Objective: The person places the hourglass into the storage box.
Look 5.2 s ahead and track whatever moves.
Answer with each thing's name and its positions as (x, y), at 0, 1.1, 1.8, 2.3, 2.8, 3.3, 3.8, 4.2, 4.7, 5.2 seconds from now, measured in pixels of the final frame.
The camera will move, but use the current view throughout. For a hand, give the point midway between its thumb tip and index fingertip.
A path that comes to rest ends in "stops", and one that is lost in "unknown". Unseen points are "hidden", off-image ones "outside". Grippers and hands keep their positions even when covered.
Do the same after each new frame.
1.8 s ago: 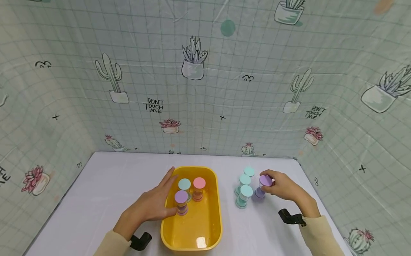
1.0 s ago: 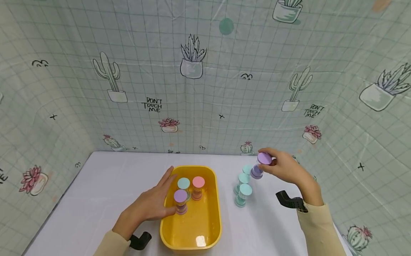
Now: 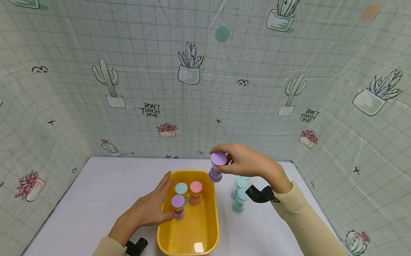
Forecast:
purple hourglass: (217, 166) (196, 190) (194, 203) stops
right hand: (215, 163) (195, 186) (193, 202) (193, 204) (193, 204) (194, 205) (194, 205) (193, 205) (195, 189) (235, 162)

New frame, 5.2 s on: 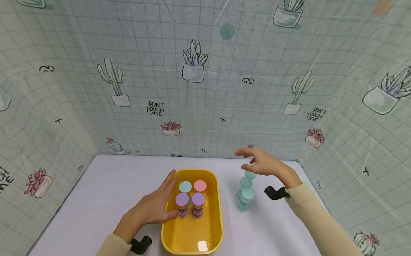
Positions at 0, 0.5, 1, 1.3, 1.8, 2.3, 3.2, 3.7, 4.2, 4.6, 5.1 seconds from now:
mint green hourglass: (249, 178) (249, 178) (249, 177) (249, 177) (249, 177) (253, 174) (252, 161) (243, 157) (229, 162) (221, 169) (211, 179)
right hand: (239, 161) (250, 173) (248, 176) (247, 177) (248, 178) (251, 172) (252, 156) (243, 153) (228, 159) (220, 165) (209, 175)

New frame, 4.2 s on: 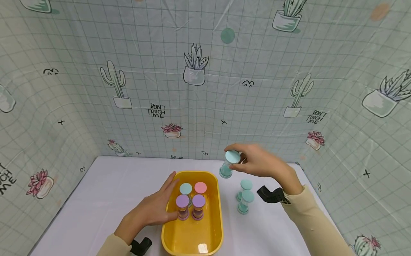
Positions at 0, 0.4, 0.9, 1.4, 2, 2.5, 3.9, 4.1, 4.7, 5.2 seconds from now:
mint green hourglass: (229, 164) (221, 170) (212, 180) (199, 199) (190, 217) (187, 226) (181, 224) stops
right hand: (229, 161) (220, 166) (210, 176) (199, 197) (189, 218) (188, 224) (182, 221) (181, 221) (197, 195) (235, 172)

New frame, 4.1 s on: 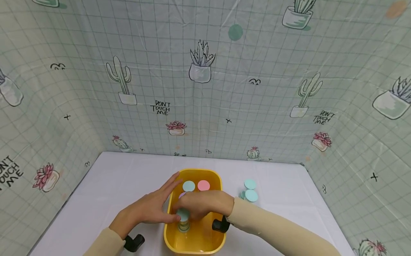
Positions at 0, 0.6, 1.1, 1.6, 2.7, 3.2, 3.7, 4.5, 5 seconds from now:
mint green hourglass: (248, 188) (248, 188) (248, 188) (248, 188) (248, 188) (247, 189) (254, 188) (257, 190) (259, 183)
right hand: (184, 219) (201, 194) (240, 172) (255, 176) (247, 184) (249, 185) (254, 187) (256, 188) (258, 177)

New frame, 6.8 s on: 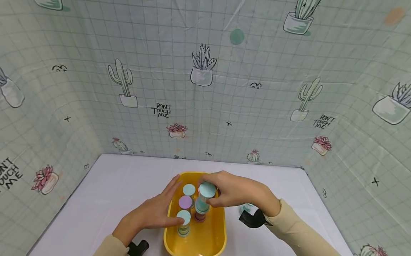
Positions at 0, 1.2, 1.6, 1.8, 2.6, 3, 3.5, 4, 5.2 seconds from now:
mint green hourglass: (205, 198) (204, 211) (203, 215) (204, 215) (200, 221) stops
right hand: (205, 194) (205, 209) (204, 211) (203, 212) (201, 220) (199, 221) (201, 223) (200, 221) (247, 194)

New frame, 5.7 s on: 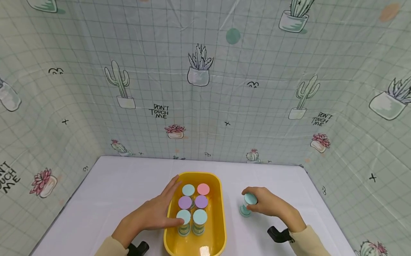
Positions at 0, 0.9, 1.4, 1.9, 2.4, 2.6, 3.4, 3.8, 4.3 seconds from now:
mint green hourglass: (248, 204) (250, 205) (246, 205) (245, 207) (245, 208) (244, 208) (243, 208) (241, 201) (235, 197)
right hand: (245, 201) (245, 198) (245, 197) (245, 198) (245, 198) (245, 198) (245, 198) (240, 190) (234, 181)

